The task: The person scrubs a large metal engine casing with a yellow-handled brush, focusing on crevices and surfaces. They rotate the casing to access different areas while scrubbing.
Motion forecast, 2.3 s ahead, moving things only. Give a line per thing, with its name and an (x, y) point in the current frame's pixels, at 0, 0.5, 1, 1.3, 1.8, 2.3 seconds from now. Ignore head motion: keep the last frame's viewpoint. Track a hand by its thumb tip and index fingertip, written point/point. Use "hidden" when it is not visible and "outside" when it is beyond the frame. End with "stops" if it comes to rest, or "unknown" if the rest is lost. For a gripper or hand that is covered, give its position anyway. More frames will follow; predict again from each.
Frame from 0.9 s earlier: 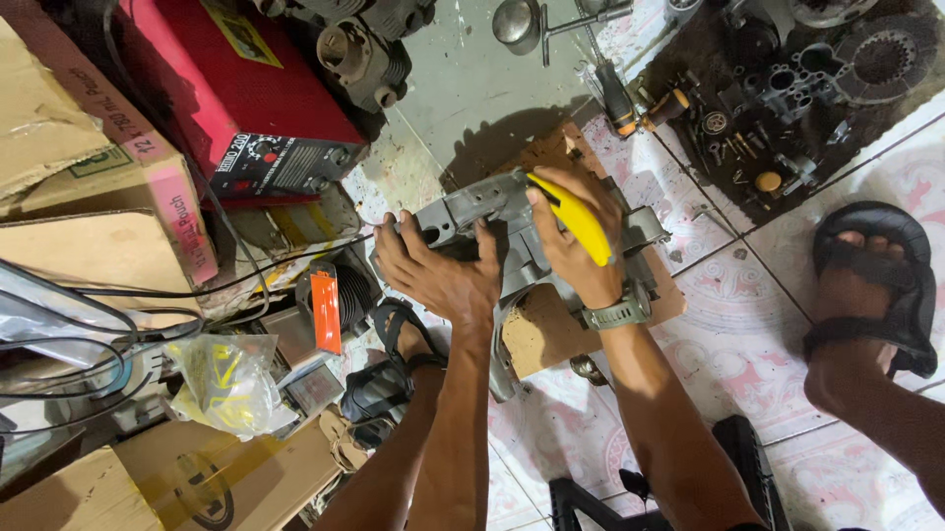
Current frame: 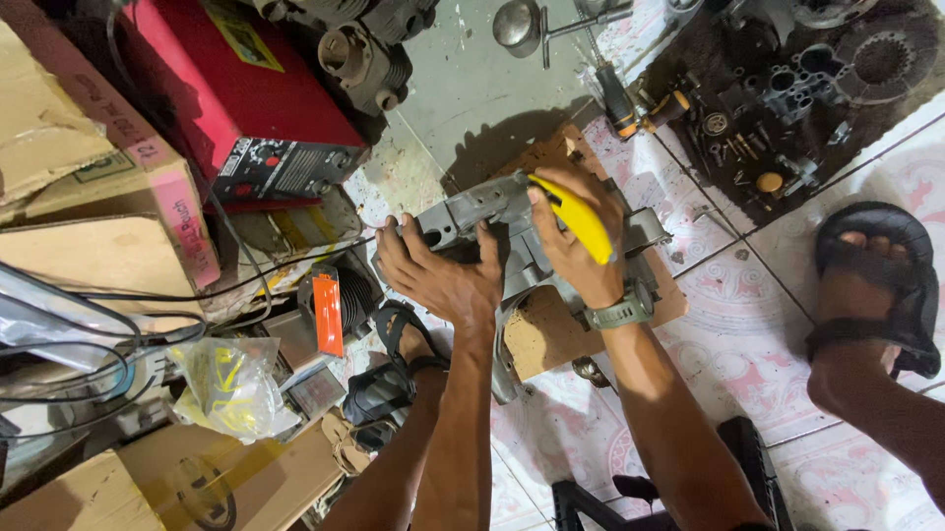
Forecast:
yellow-handled tool: (577, 218) (576, 217) (639, 209) (623, 213) (581, 215) (570, 221)
right hand: (535, 188)/(541, 166) (530, 192)/(538, 165) (588, 171)/(592, 161) (577, 185)/(577, 166) (537, 188)/(541, 169) (534, 188)/(539, 167)

